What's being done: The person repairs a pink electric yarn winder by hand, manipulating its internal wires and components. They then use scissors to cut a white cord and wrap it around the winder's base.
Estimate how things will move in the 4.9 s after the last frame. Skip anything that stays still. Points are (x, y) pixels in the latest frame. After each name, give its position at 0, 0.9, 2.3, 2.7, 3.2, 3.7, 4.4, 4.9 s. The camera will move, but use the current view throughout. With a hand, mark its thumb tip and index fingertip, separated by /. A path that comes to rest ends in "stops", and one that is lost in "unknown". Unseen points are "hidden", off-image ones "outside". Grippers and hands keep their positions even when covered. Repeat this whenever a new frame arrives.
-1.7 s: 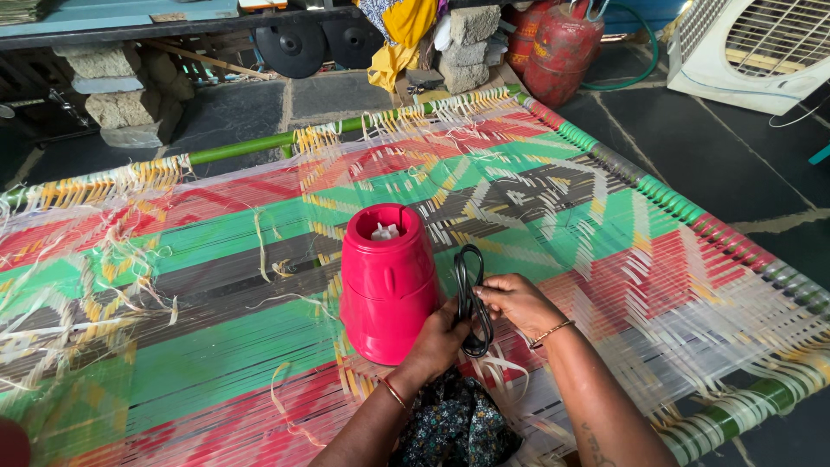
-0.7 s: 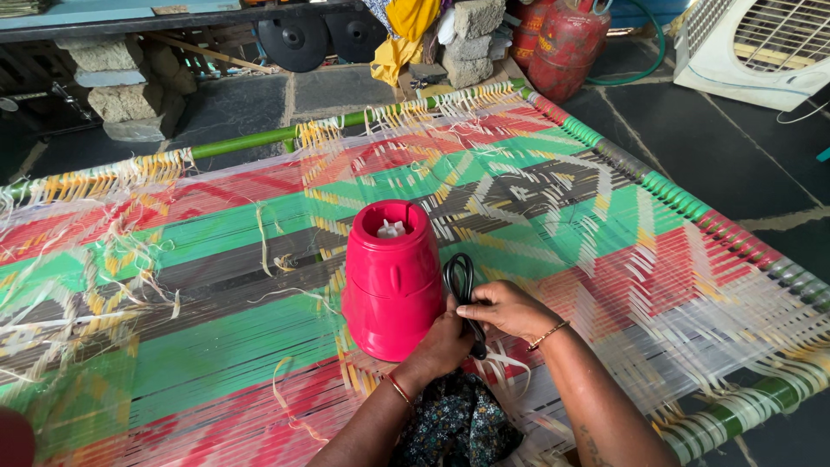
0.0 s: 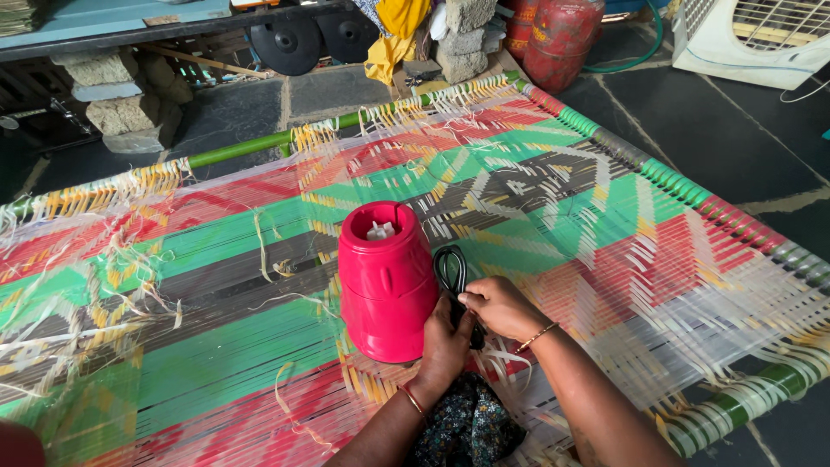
coiled black power cord: (455, 288) (473, 301) (513, 351) (516, 371) (499, 352) (493, 368) (510, 342) (491, 291)
white tie string: hidden hidden hidden (481, 310) (508, 358) (508, 362) (514, 336) (503, 320)
left hand: (473, 307)/(460, 298) (475, 320)/(472, 301) (490, 348)/(496, 333) (479, 353)/(482, 347) (476, 331)/(484, 325) (504, 345)/(510, 330) (500, 347)/(501, 335) (489, 308)/(483, 298)
right hand: (464, 300)/(476, 308) (494, 304)/(475, 249) (515, 342)/(508, 338) (505, 358)/(507, 351) (506, 365)/(506, 364) (505, 369)/(504, 366) (529, 326)/(520, 321) (600, 247)/(599, 242)

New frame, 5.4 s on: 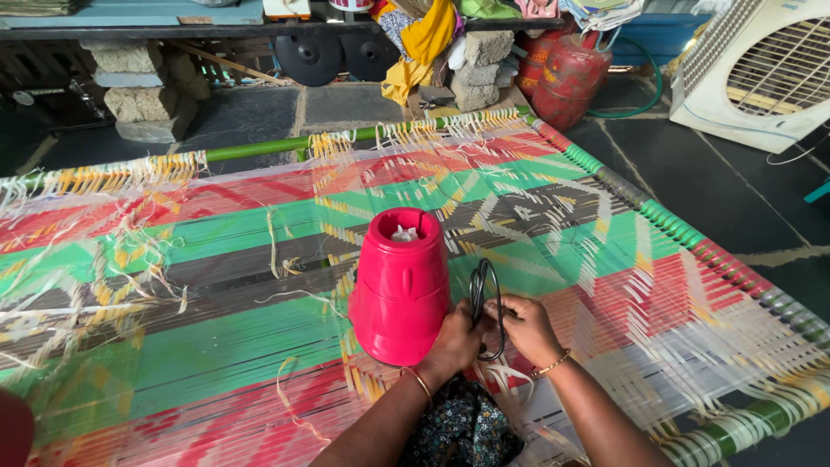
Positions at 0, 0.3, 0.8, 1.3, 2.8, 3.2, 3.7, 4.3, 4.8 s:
coiled black power cord: (485, 306) (494, 308) (504, 331) (502, 331) (479, 328) (487, 337) (502, 358) (485, 338) (476, 329)
white tie string: (498, 318) (499, 314) (506, 330) (502, 326) (479, 335) (475, 320) (464, 321) (485, 333) (484, 328)
left hand: (487, 318)/(478, 310) (489, 321)/(475, 313) (492, 336)/(492, 325) (497, 340)/(493, 327) (479, 339)/(480, 335) (476, 355)/(483, 333) (487, 358)/(490, 346) (476, 336)/(480, 335) (480, 339)/(482, 337)
right hand: (491, 310)/(487, 309) (517, 320)/(517, 316) (518, 342)/(515, 333) (510, 352)/(518, 348) (492, 326)/(490, 321) (489, 324)/(484, 320) (487, 323)/(481, 320) (492, 342)/(493, 332) (499, 341)/(501, 340)

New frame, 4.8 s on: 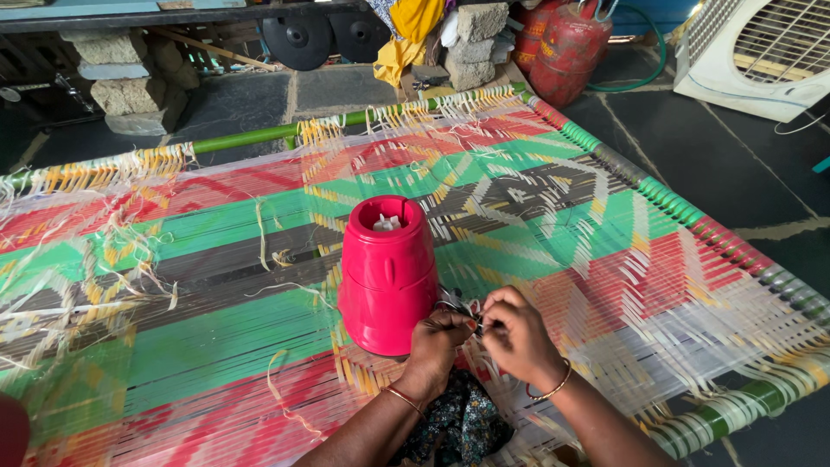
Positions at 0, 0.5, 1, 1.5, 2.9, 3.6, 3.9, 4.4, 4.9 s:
coiled black power cord: (467, 318) (476, 324) (474, 324) (477, 324) (479, 325) (473, 334) (479, 342) (481, 336) (475, 345)
white tie string: (475, 317) (478, 321) (473, 320) (477, 316) (474, 318) (470, 321) (470, 320) (465, 314) (468, 335)
right hand: (490, 329)/(491, 329) (489, 327)/(490, 330) (479, 323)/(479, 310) (493, 316)/(490, 309) (498, 308)/(496, 308) (490, 329)/(481, 326) (485, 320)/(484, 318) (506, 295)/(497, 284) (481, 333)/(474, 326)

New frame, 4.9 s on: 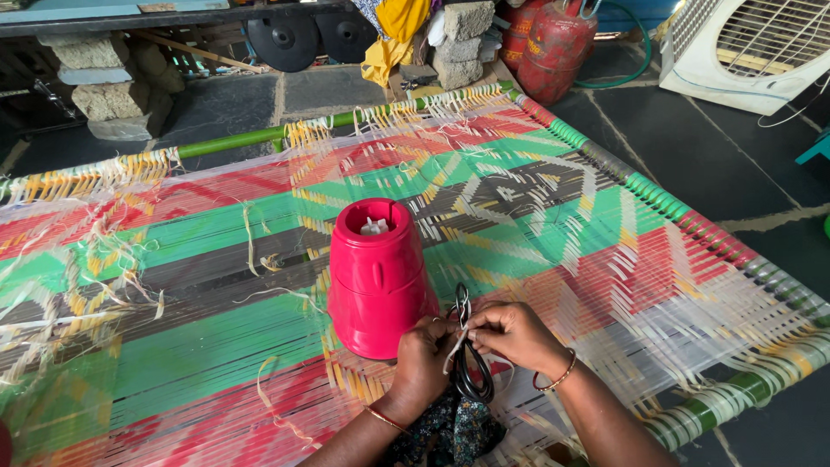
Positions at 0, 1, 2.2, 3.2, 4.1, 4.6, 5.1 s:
coiled black power cord: (467, 348) (460, 342) (458, 345) (458, 354) (456, 345) (474, 341) (450, 332)
white tie string: (460, 337) (456, 324) (459, 329) (461, 336) (455, 333) (464, 332) (439, 330)
left hand: (459, 336)/(459, 329) (451, 327)/(454, 319) (453, 333)/(458, 331) (455, 335)/(459, 334) (440, 324)/(441, 329) (448, 336)/(446, 330) (377, 271)/(335, 215)
right hand: (474, 335)/(466, 328) (467, 334)/(468, 323) (464, 341)/(468, 333) (472, 340)/(475, 340) (474, 337)/(476, 338) (468, 332)/(466, 301) (444, 332)/(455, 292)

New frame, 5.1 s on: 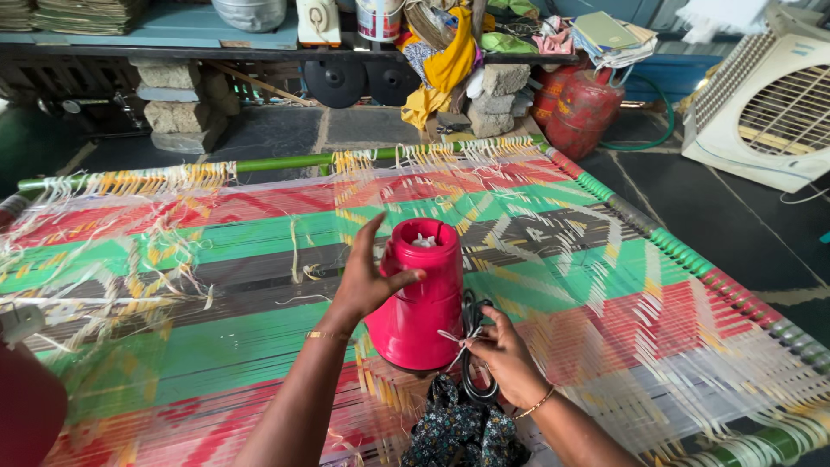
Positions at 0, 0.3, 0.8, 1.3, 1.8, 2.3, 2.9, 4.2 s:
pink appliance base: (419, 298) (417, 299) (423, 297) (428, 276) (425, 280) (415, 279) (426, 273) (618, 318)
coiled black power cord: (475, 345) (485, 341) (520, 332) (515, 286) (496, 295) (504, 292) (511, 281) (719, 312)
white tie string: (464, 342) (472, 337) (494, 329) (491, 280) (477, 294) (491, 293) (494, 282) hidden
left hand: (420, 276)/(387, 223) (423, 288)/(432, 221) (450, 287)/(457, 215) (469, 245)/(426, 195) (467, 250)/(423, 208) (407, 270)/(420, 220) (440, 265)/(444, 216) (686, 305)/(666, 274)
right hand: (470, 343)/(482, 309) (487, 337)/(489, 309) (507, 337)/(502, 299) (504, 291)/(499, 264) (486, 303)/(484, 283) (501, 308)/(493, 292) (512, 300)/(503, 281) (673, 322)/(656, 300)

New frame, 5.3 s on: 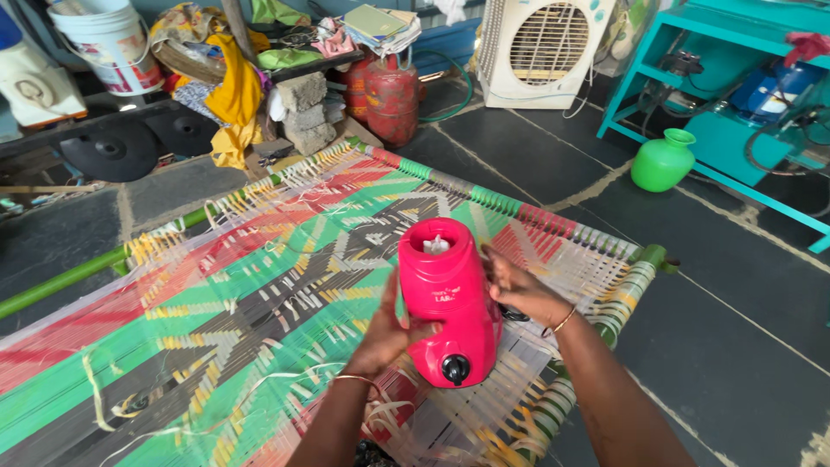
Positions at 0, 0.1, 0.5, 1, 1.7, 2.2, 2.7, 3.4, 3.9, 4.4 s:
pink appliance base: (449, 304) (452, 306) (458, 313) (453, 326) (460, 325) (486, 307) (472, 290) (457, 277) (436, 287) (442, 287)
coiled black power cord: (514, 313) (514, 313) (514, 313) (514, 313) (489, 275) (508, 277) (527, 280) (532, 286) (498, 318) (501, 321)
white tie string: hidden hidden hidden hidden hidden hidden (525, 287) (531, 294) (494, 319) (499, 321)
left hand: (442, 325)/(394, 265) (450, 324)/(403, 268) (462, 332)/(399, 287) (442, 369)/(396, 317) (464, 339)/(414, 266) (507, 314)/(474, 255) (480, 297)/(440, 226) (463, 288)/(448, 222) (435, 299)/(382, 220) (444, 301)/(392, 226)
right hand: (494, 289)/(483, 248) (488, 288)/(473, 249) (496, 259)/(461, 262) (506, 246)/(464, 243) (476, 288)/(477, 286) (516, 288)/(516, 279) (527, 303)/(537, 286) (530, 317)/(540, 295) (507, 337)/(506, 324) (510, 276)/(514, 269)

